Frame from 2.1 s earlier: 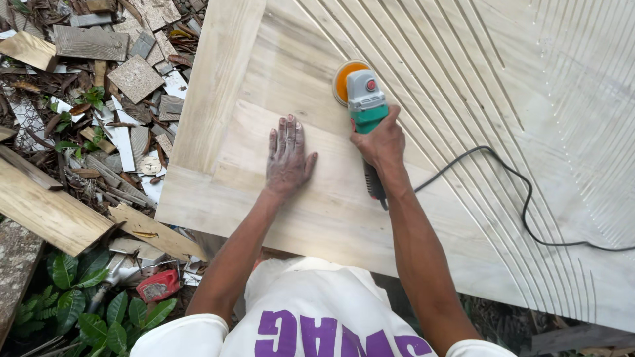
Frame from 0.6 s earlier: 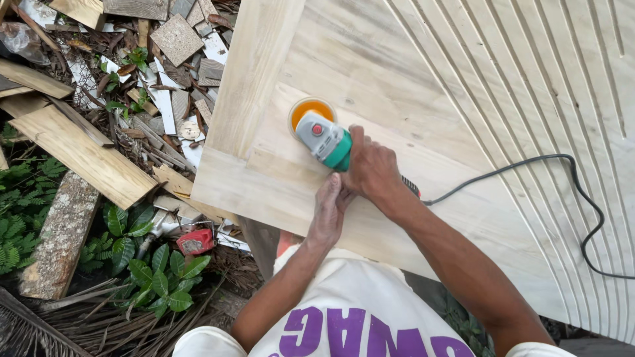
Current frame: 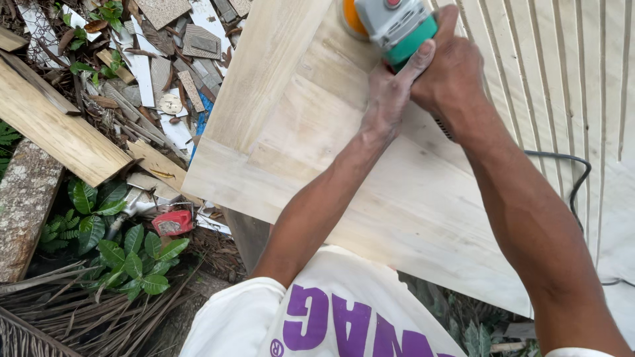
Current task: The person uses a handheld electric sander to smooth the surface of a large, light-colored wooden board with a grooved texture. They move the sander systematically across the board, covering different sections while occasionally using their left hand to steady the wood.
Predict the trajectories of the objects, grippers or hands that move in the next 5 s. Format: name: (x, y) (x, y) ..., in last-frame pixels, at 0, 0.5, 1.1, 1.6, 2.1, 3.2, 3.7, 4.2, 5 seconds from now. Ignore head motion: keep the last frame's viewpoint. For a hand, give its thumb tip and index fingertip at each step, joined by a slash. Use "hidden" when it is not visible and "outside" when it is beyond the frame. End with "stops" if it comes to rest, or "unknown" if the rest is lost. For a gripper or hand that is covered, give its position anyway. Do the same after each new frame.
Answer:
green and gray electric sander with orange disc: (408, 39) (365, 111) (457, 18) (315, 164) (350, 180) (385, 149) (361, 214) (451, 50) (327, 210)
left hand: (426, 51)/(424, 43) (381, 120)/(377, 105) (478, 34)/(471, 36) (329, 174)/(326, 157) (366, 193)/(361, 173) (397, 164)/(392, 151) (375, 229)/(372, 213) (469, 66)/(456, 58) (344, 221)/(340, 206)
right hand: (397, 64)/(434, 31) (360, 134)/(390, 94) (430, 49)/(482, 9) (317, 182)/(332, 145) (364, 202)/(364, 161) (366, 172)/(399, 137) (359, 242)/(373, 196) (433, 80)/(474, 42) (334, 230)/(340, 190)

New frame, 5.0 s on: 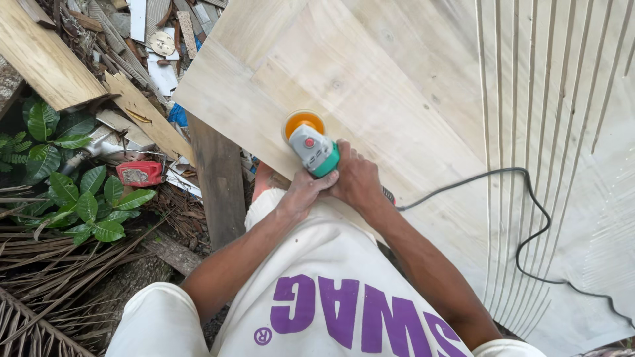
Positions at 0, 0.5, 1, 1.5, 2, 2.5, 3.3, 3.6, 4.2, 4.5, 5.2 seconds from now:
green and gray electric sander with orange disc: (323, 160) (387, 104) (353, 143) (473, 22) (342, 135) (302, 123) (317, 132) (403, 25) (363, 121) (328, 127) (355, 126)
left hand: (338, 174)/(336, 161) (392, 122)/(387, 113) (355, 166)/(353, 156) (328, 100)/(322, 59) (240, 45)/(206, 13) (212, 32)/(208, 32) (226, 75)/(196, 44) (281, 103)/(259, 63) (261, 53)/(232, 13) (260, 49)/(229, 10) (279, 71)/(252, 27)
right hand: (325, 183)/(343, 144) (364, 134)/(403, 95) (351, 163)/(375, 125) (458, 2)/outside (346, 150)/(359, 111) (314, 142)/(316, 101) (321, 148)/(332, 108) (379, 56)/(418, 16) (353, 139)/(377, 101) (330, 147)/(349, 108) (355, 146)/(376, 104)

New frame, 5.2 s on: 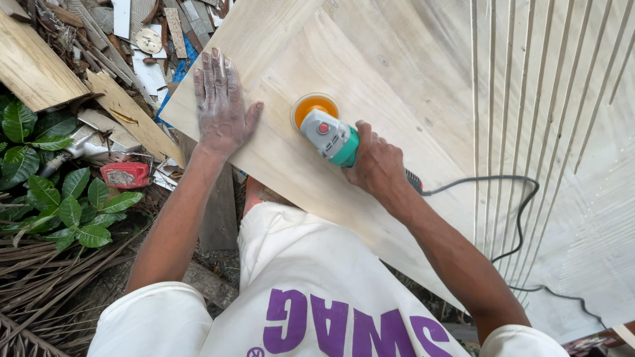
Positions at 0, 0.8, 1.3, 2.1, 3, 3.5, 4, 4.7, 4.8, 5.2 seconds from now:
green and gray electric sander with orange disc: (343, 147) outside outside outside outside outside outside outside outside outside
left hand: (259, 99)/(226, 60) (414, 55)/outside (366, 90)/(339, 43) (387, 20)/outside outside outside (333, 15)/outside outside outside outside/(271, 4)
right hand: (346, 166)/(362, 122) outside (459, 13)/outside outside outside outside outside outside outside outside

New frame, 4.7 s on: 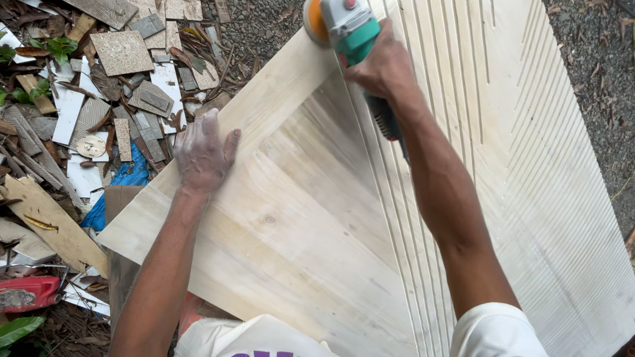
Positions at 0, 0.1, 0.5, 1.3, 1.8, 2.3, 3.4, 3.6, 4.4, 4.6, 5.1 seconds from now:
green and gray electric sander with orange disc: (358, 39) (315, 89) (368, 62) (354, 62) (212, 296) (307, 304) outside outside outside outside (401, 306)
left hand: (238, 131)/(213, 118) (211, 138)/(197, 139) (189, 161)/(179, 162) (193, 185)/(176, 180) (217, 314)/(236, 296) outside/(203, 332) outside outside outside outside (416, 325)/(397, 308)
right hand: (349, 71)/(381, 29) (317, 118)/(337, 75) (361, 96)/(389, 50) (342, 97)/(374, 59) (220, 324)/(237, 289) (306, 326)/(331, 295) outside outside outside outside (382, 316)/(412, 310)

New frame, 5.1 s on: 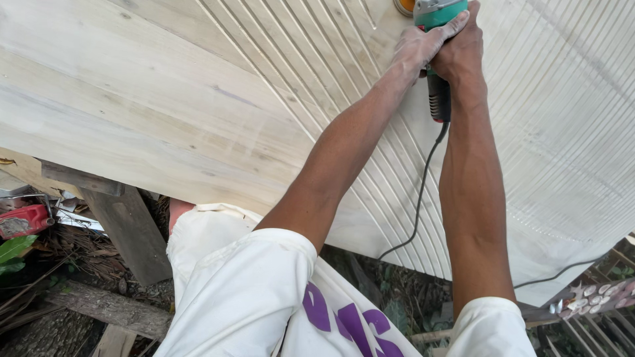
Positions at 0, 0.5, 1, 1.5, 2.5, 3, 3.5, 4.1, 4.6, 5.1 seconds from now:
green and gray electric sander with orange disc: (439, 17) (295, 203) (373, 115) (439, 2) (316, 157) (440, 15) (383, 69) (301, 193) (293, 203) (303, 192)
left hand: (462, 24)/(431, 43) (312, 208)/(313, 197) (386, 123)/(385, 114) (463, 2)/(443, 19) (328, 167)/(329, 154) (461, 28)/(445, 29) (394, 81)/(388, 76) (313, 202)/(313, 189) (305, 208)/(311, 198) (316, 200)/(322, 192)
right hand: (414, 37)/(454, 18) (296, 220)/(311, 181) (352, 133)/(388, 101) (416, 22)/outside (312, 177)/(330, 141) (421, 40)/(461, 8) (366, 91)/(400, 59) (310, 209)/(313, 170) (303, 211)/(306, 176) (308, 209)/(316, 170)

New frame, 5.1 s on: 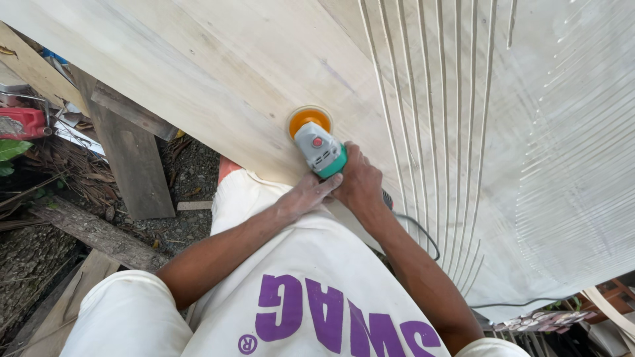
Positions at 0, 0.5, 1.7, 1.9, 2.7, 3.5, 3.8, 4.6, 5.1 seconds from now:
green and gray electric sander with orange disc: (330, 163) (391, 128) (387, 101) (312, 146) (299, 132) outside outside (296, 160) (445, 7)
left hand: (345, 174)/(345, 169) (395, 146)/(386, 140) (276, 4)/outside unknown
right hand: (331, 182)/(352, 144) (379, 148)/(414, 111) (377, 119)/(407, 84) (322, 161)/(334, 122) (309, 150)/(317, 108) (487, 31)/outside outside (304, 176)/(316, 134) (421, 34)/outside

